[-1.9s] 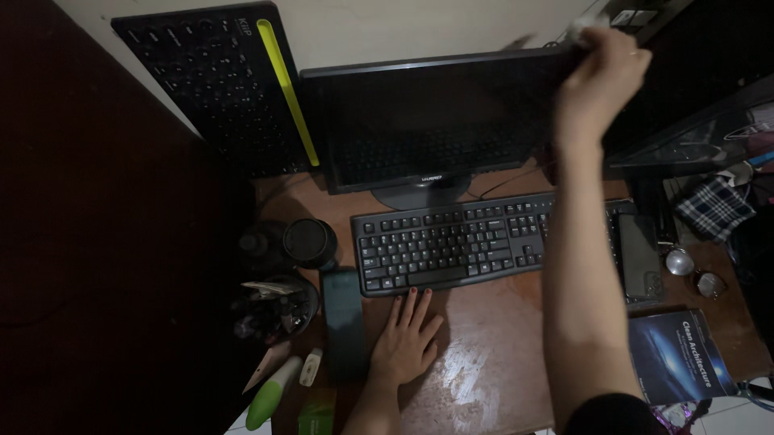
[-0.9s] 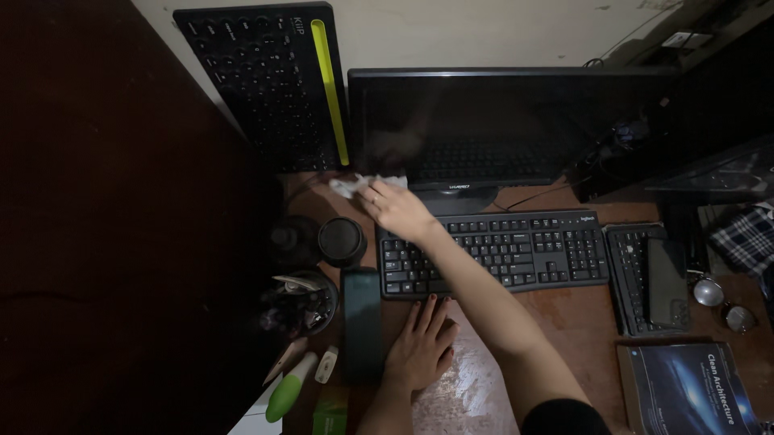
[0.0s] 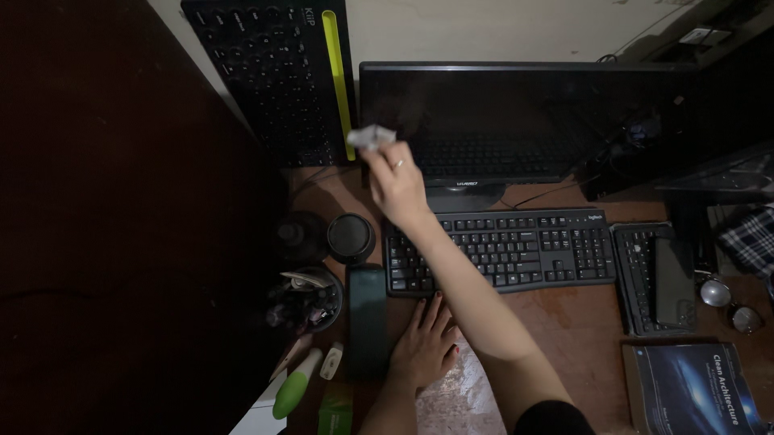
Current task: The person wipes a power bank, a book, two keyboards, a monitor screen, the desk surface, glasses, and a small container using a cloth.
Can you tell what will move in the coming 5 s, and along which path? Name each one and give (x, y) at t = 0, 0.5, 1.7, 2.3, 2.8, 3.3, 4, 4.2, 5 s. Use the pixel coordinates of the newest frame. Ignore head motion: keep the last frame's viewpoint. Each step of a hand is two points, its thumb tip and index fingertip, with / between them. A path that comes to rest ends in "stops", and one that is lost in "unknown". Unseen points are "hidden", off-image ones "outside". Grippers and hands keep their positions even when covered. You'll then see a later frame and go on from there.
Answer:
white wiping cloth: (370, 138) (462, 175) (375, 45) (668, 100) (562, 184) (398, 191) (570, 213) (598, 245) outside
right hand: (380, 166)/(369, 149) (462, 193)/(455, 179) (400, 86)/(384, 59) (619, 126)/(672, 100) (518, 187)/(555, 174) (396, 188)/(407, 188) (585, 242)/(586, 218) (620, 265)/(622, 256) outside

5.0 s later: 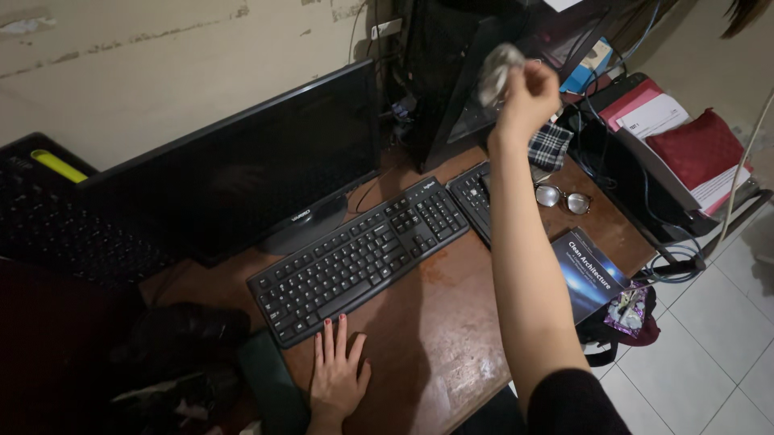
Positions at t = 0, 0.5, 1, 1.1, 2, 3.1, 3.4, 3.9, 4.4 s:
white wiping cloth: (498, 73) (467, 119) (465, 127) (429, 158) (420, 283) (386, 203) (383, 192) (373, 198) (398, 217)
full-size black keyboard: (360, 261) (360, 261) (360, 261) (360, 261) (360, 261) (340, 224) (336, 221) (330, 220) (328, 216)
right hand: (507, 73)/(514, 68) (479, 113)/(482, 109) (477, 115)/(476, 115) (446, 150)/(447, 143) (428, 266)/(421, 266) (393, 180)/(390, 191) (389, 167)/(388, 181) (381, 171)/(382, 184) (410, 191)/(407, 195)

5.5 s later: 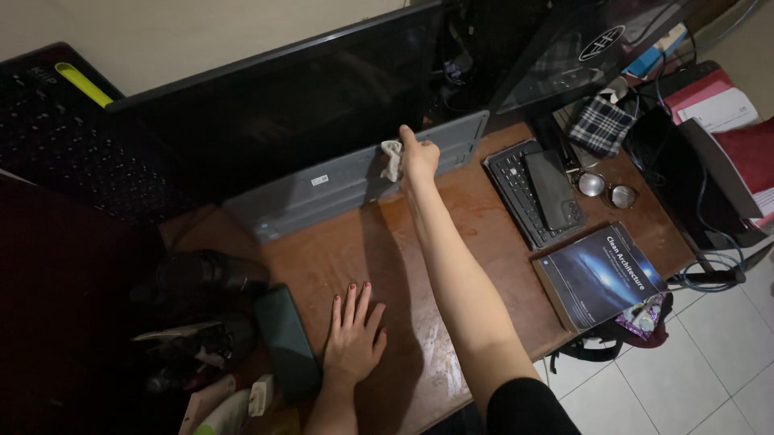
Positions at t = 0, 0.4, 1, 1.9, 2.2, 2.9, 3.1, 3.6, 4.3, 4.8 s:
white wiping cloth: (391, 160) (406, 180) (509, 235) hidden hidden hidden hidden hidden hidden hidden
small keyboard with phone stacked on it: (537, 193) (537, 193) (537, 193) (540, 201) (533, 204) (478, 261) (432, 273) (399, 261) stops
right hand: (405, 128)/(408, 147) (427, 143)/(420, 163) (505, 246)/(508, 227) (551, 210)/(587, 189) (544, 220)/(562, 203) (489, 277)/(496, 248) (444, 289)/(451, 258) (415, 279)/(423, 250) (418, 286)/(434, 252) (514, 257)/(523, 254)

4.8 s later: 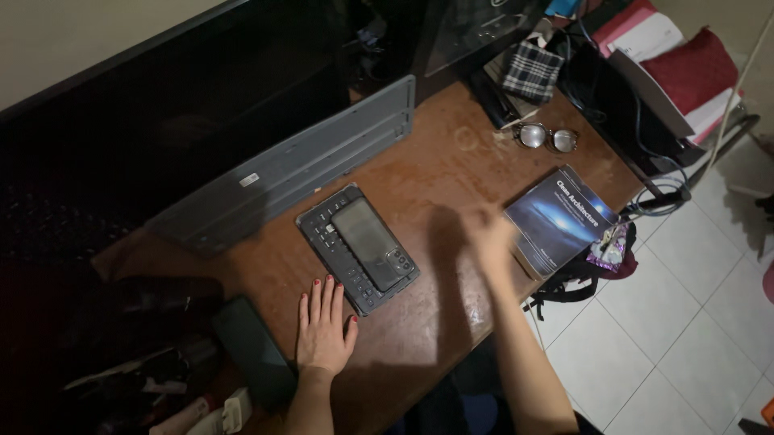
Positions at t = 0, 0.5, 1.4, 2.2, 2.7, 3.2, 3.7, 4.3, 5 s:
white wiping cloth: hidden hidden hidden (538, 230) (409, 359) (423, 429) outside outside outside
blue Clean Architecture book: (558, 220) (550, 220) (417, 200) (415, 180) stops
left hand: (353, 319)/(337, 284) (351, 318)/(335, 284) (354, 318)/(338, 283) (352, 315)/(337, 281) (351, 311)/(334, 281) outside/(350, 399) outside outside outside
right hand: (466, 217)/(475, 212) (541, 240)/(551, 249) (447, 212)/(461, 194) (531, 240)/(541, 219) (414, 375)/(417, 347) (434, 434)/(421, 416) outside outside outside

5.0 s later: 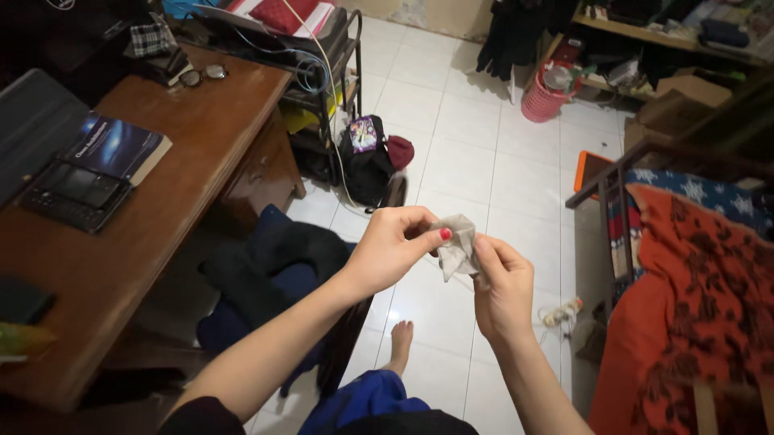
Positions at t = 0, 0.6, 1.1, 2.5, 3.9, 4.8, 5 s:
white wiping cloth: (457, 247) (433, 147) (389, 86) (260, 36) (153, 74) (243, 59) (249, 52)
left hand: (446, 235)/(444, 238) (424, 126)/(424, 129) (378, 69)/(386, 71) (250, 112)/(251, 109) (191, 98)/(169, 94) (192, 91)/(177, 92) (175, 59)/(168, 68)
right hand: (483, 242)/(465, 237) (448, 119)/(436, 129) (403, 68)/(392, 76) (251, 53)/(249, 44) (163, 89)/(147, 70) (237, 51)/(227, 41) (194, 1)/(195, 3)

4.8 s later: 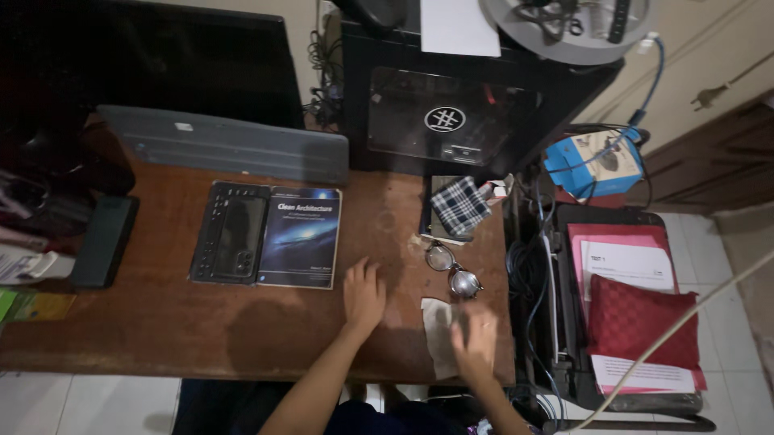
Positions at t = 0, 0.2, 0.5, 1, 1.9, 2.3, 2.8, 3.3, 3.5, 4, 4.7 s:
white wiping cloth: (445, 337) (459, 343) (459, 343) (459, 343) (462, 340) (466, 325) (480, 219) (433, 283) (445, 236) (499, 286) (500, 281)
plaid pouch stacked on a dark notebook: (458, 207) (458, 207) (460, 214) (387, 229) (387, 218) stops
dark-framed glasses: (452, 271) (452, 271) (452, 271) (452, 271) (465, 278) (457, 272) (409, 309) (407, 322) (407, 312) (428, 296) (441, 293)
left hand: (383, 281)/(377, 263) (415, 242)/(407, 231) (449, 209)/(440, 205) (384, 229)/(365, 218) (462, 294)/(471, 268) (447, 275)/(449, 265) (396, 315)/(395, 301) (396, 326)/(395, 312) (397, 320)/(397, 304) (420, 297)/(427, 264) (509, 216)/(518, 193)
right hand: (454, 324)/(463, 303) (488, 254)/(492, 246) (474, 207)/(465, 204) (391, 232)/(407, 220) (437, 363)/(442, 329) (438, 348)/(444, 311) (450, 223)/(468, 200) (411, 298)/(409, 270) (421, 249)/(427, 221) (468, 284)/(493, 264) (468, 280)/(493, 261)

